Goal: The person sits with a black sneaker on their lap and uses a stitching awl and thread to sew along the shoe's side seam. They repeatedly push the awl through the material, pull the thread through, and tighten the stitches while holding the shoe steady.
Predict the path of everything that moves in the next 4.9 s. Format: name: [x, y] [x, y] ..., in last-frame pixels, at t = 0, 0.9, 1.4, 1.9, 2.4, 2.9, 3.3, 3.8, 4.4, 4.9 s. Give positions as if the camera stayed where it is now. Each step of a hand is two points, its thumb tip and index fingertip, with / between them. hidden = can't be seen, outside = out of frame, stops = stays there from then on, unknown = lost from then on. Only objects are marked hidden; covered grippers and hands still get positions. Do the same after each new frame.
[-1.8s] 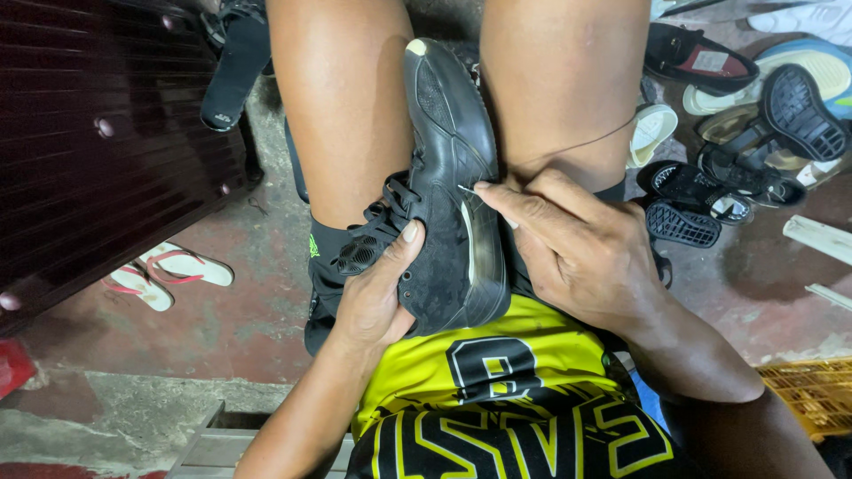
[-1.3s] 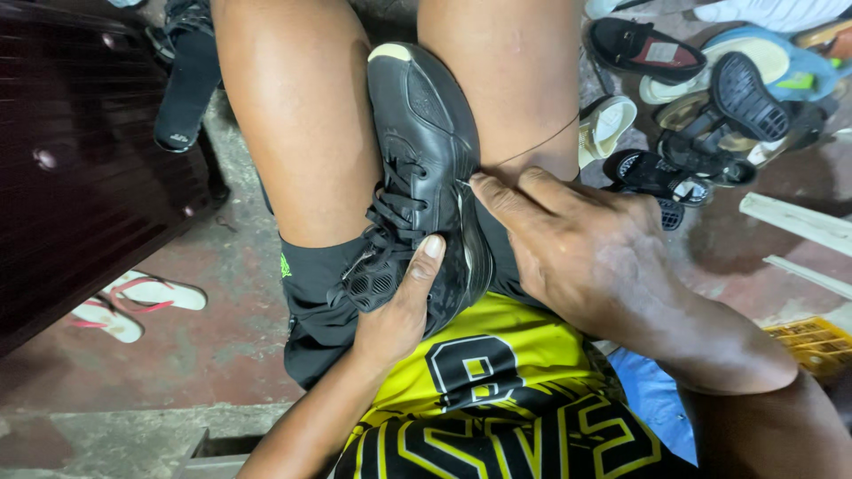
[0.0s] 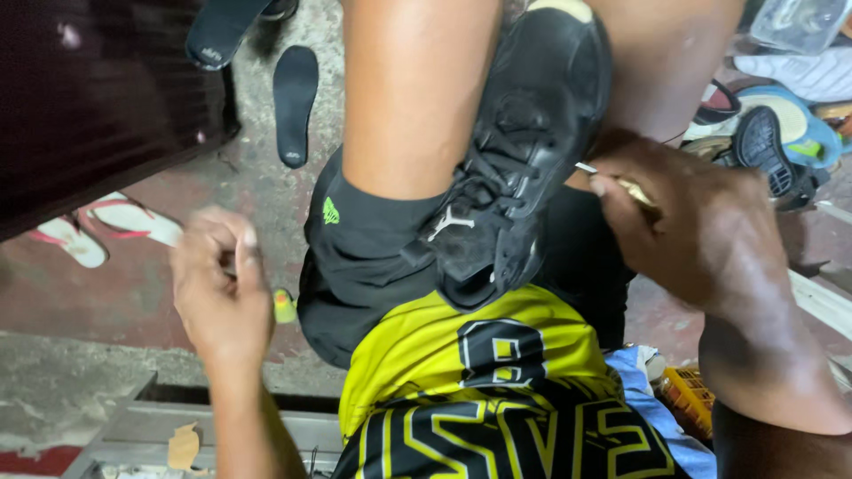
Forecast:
black sneaker: [526, 153] [526, 164] [515, 165] [493, 165] [494, 168] [485, 175] [495, 166] [497, 171] [571, 170] [568, 162]
stitching awl with wooden handle: [626, 186] [640, 190] [641, 193] [604, 172] [599, 169] [600, 183] [583, 185] [616, 177] [615, 199] [630, 194]
black thread: hidden hidden hidden [569, 144] [573, 143] [624, 140] [672, 137] [690, 133] [649, 152] [641, 149]
left hand: [253, 236]/[255, 234] [330, 284]/[336, 284] [460, 277]/[465, 285] [466, 232]/[466, 232] [474, 226]/[478, 209] [458, 261]/[465, 266] [464, 249]/[473, 250] [447, 275]/[463, 266] [603, 162]/[554, 160] [593, 161]/[554, 153]
right hand: [606, 180]/[600, 165] [616, 181]/[616, 166] [609, 182]/[609, 177] [613, 182]/[611, 174] [612, 187]/[608, 169] [626, 196]/[621, 172] [601, 194]/[607, 181] [608, 187]/[659, 180] [633, 202]/[605, 209] [662, 206]/[656, 197]

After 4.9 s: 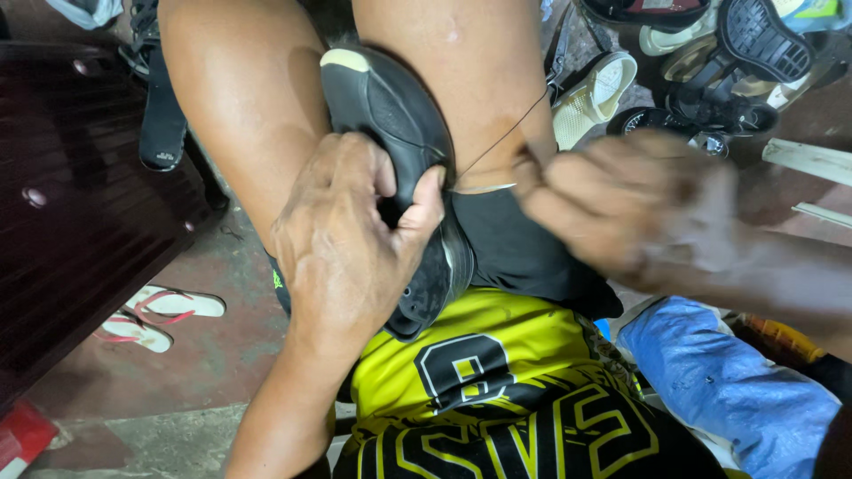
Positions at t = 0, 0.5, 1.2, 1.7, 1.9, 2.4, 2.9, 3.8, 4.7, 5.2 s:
black sneaker: [403, 189] [410, 170] [428, 196] [414, 201] [423, 192] [418, 204] [419, 204] [398, 187] [397, 193] [404, 183]
stitching awl with wooden handle: [509, 186] [574, 169] [530, 190] [496, 205] hidden hidden hidden [484, 202] [477, 187] [527, 219]
black thread: [503, 136] [504, 174] [475, 168] [431, 214] [479, 209] [469, 235] [471, 219] [455, 186] [444, 184] [479, 189]
left hand: [437, 175]/[380, 187] [469, 227]/[436, 191] [403, 186]/[405, 162] [470, 241]/[444, 115] [482, 245]/[422, 101] [480, 250]/[423, 104] [476, 233]/[412, 95] [393, 286]/[395, 282] [373, 324]/[365, 308] [394, 272]/[400, 254]
right hand: [542, 190]/[538, 180] [604, 176]/[594, 164] [498, 197]/[492, 175] [470, 222]/[469, 211] [539, 110]/[539, 103] [791, 43]/[805, 28] [519, 195]/[506, 166] [419, 238]/[437, 156] [418, 225]/[440, 148] [473, 258]/[482, 135]

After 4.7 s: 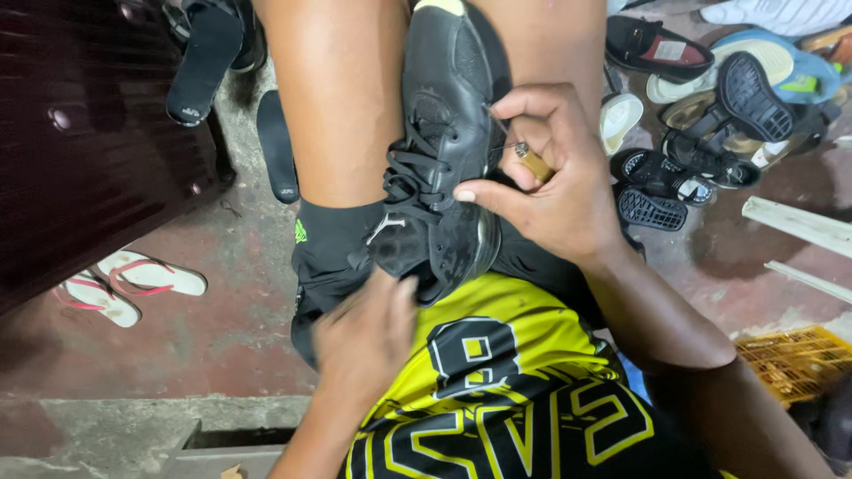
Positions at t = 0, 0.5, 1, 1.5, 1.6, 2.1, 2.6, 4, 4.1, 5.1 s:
black sneaker: [450, 153] [437, 164] [433, 169] [436, 161] [431, 160] [441, 177] [442, 175] [424, 173] [425, 173] [444, 148]
stitching awl with wooden handle: [527, 157] [571, 192] [568, 181] [513, 154] [515, 146] [526, 107] [536, 68] [467, 153] [467, 150] [488, 113]
black thread: [503, 144] [517, 171] [514, 165] [574, 118] [568, 115] [562, 90] hidden [566, 115] [566, 115] hidden
left hand: [394, 289]/[388, 273] [414, 249]/[424, 231] [409, 254]/[411, 241] [430, 239]/[436, 234] [436, 242]/[440, 227] [425, 276]/[439, 247] [424, 261]/[430, 253] [398, 218]/[420, 187] [401, 216]/[421, 186] [457, 206]/[463, 184]
right hand: [461, 190]/[502, 113] [511, 227]/[543, 106] [521, 181]/[534, 181] [479, 157]/[495, 167] [434, 159]/[464, 164] [421, 87]/[451, 107] [498, 63]/[505, 92] [502, 172]/[475, 135] [502, 170]/[477, 132] [518, 144]/[499, 114]

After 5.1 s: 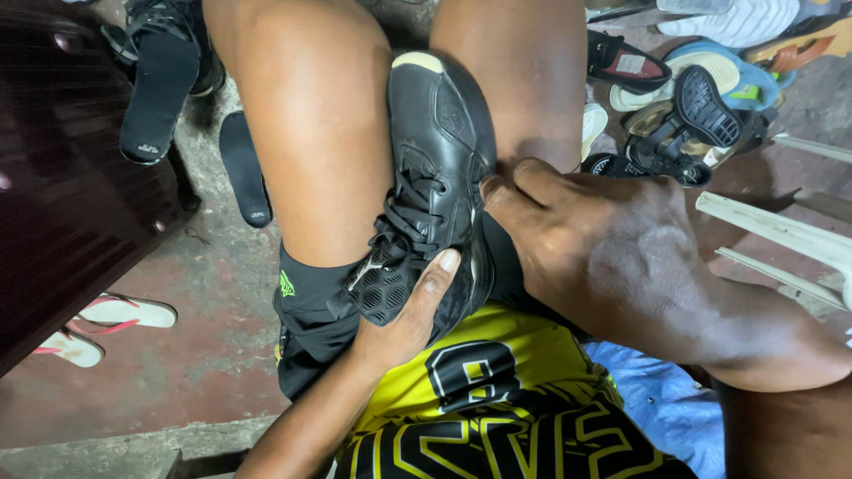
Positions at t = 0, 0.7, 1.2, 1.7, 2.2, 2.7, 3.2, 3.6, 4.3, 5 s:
black sneaker: [434, 200] [426, 200] [425, 204] [445, 194] [447, 192] [427, 192] [408, 200] [410, 203] [406, 203] [414, 203]
stitching awl with wooden handle: [485, 189] hidden hidden [561, 194] [561, 185] [550, 211] [495, 205] [488, 206] [497, 200] [505, 195]
black thread: hidden hidden hidden hidden [353, 333] [420, 236] [464, 174] hidden hidden hidden
left hand: [451, 258]/[454, 232] [432, 248]/[433, 220] [432, 252]/[435, 226] [218, 313]/[232, 316] [359, 325]/[346, 319] [402, 304]/[408, 308] [417, 269]/[420, 252] [416, 280]/[421, 253] [415, 286]/[421, 269] [418, 280]/[420, 264]
right hand: [515, 219]/[495, 190] [496, 209]/[489, 190] [482, 207]/[461, 185] [522, 187]/[527, 181] [518, 186]/[528, 175] [512, 210]/[507, 201] [514, 220]/[511, 203] [513, 223]/[514, 204] [523, 229]/[502, 194] [498, 201]/[553, 191]

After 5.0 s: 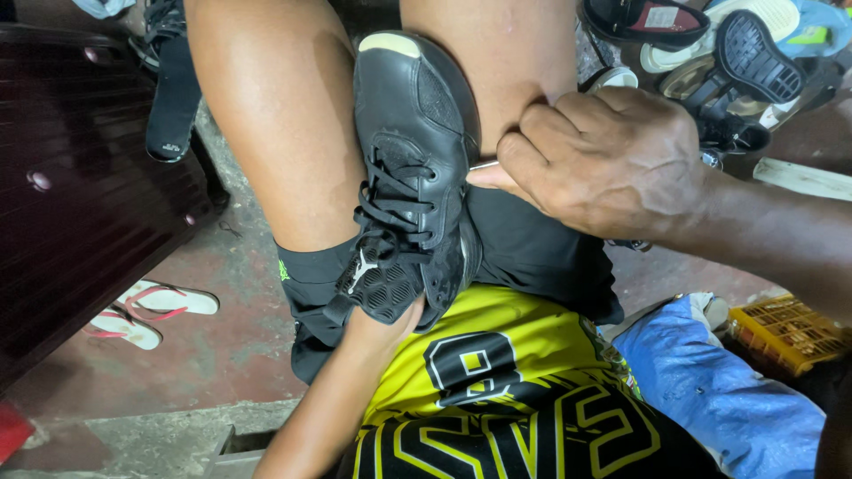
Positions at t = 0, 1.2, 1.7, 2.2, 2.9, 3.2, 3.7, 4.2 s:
black sneaker: [415, 184] [435, 180] [437, 173] [438, 171] [432, 173] [435, 180] [441, 180] [422, 183]
stitching awl with wooden handle: [487, 164] [501, 180] [582, 165] [579, 165] [617, 177] [513, 182] [594, 128] [600, 213]
black thread: hidden [536, 152] [524, 157] [555, 148] [545, 126] [464, 180] [503, 213] [525, 155]
left hand: [421, 264]/[423, 247] [472, 162]/[430, 172] [476, 186]/[440, 163] [528, 181]/[515, 155] [466, 205]/[476, 107] [506, 222]/[484, 74] [506, 219]/[431, 69] [433, 167]/[400, 75]
right hand: [482, 171]/[540, 156] [560, 193]/[533, 167] [616, 173]/[600, 162] [603, 179]/[593, 167] [546, 212]/[558, 205] [481, 200]/[487, 188] [530, 134]/[532, 117] [557, 243]/[549, 243]

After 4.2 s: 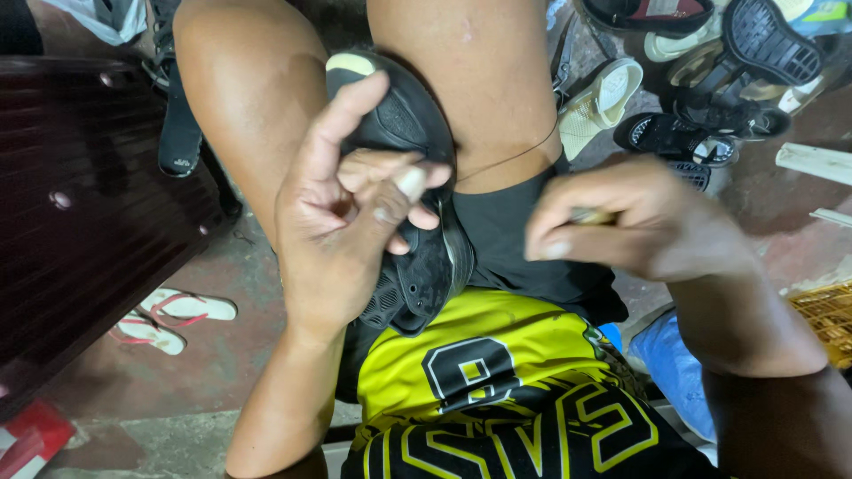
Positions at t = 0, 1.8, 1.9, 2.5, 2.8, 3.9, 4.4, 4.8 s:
stitching awl with wooden handle: [588, 216] hidden hidden [547, 159] [520, 136] [493, 173] [496, 196] [492, 209]
black thread: [506, 160] [490, 235] [487, 230] [518, 165] [490, 143] [468, 143] [459, 164] [482, 241]
left hand: [412, 177]/[374, 88] [504, 230]/[429, 85] [504, 228]/[426, 79] [223, 286]/[190, 232] [353, 297]/[339, 283] [333, 352]/[328, 340] [392, 279]/[399, 251] [382, 285]/[371, 259]

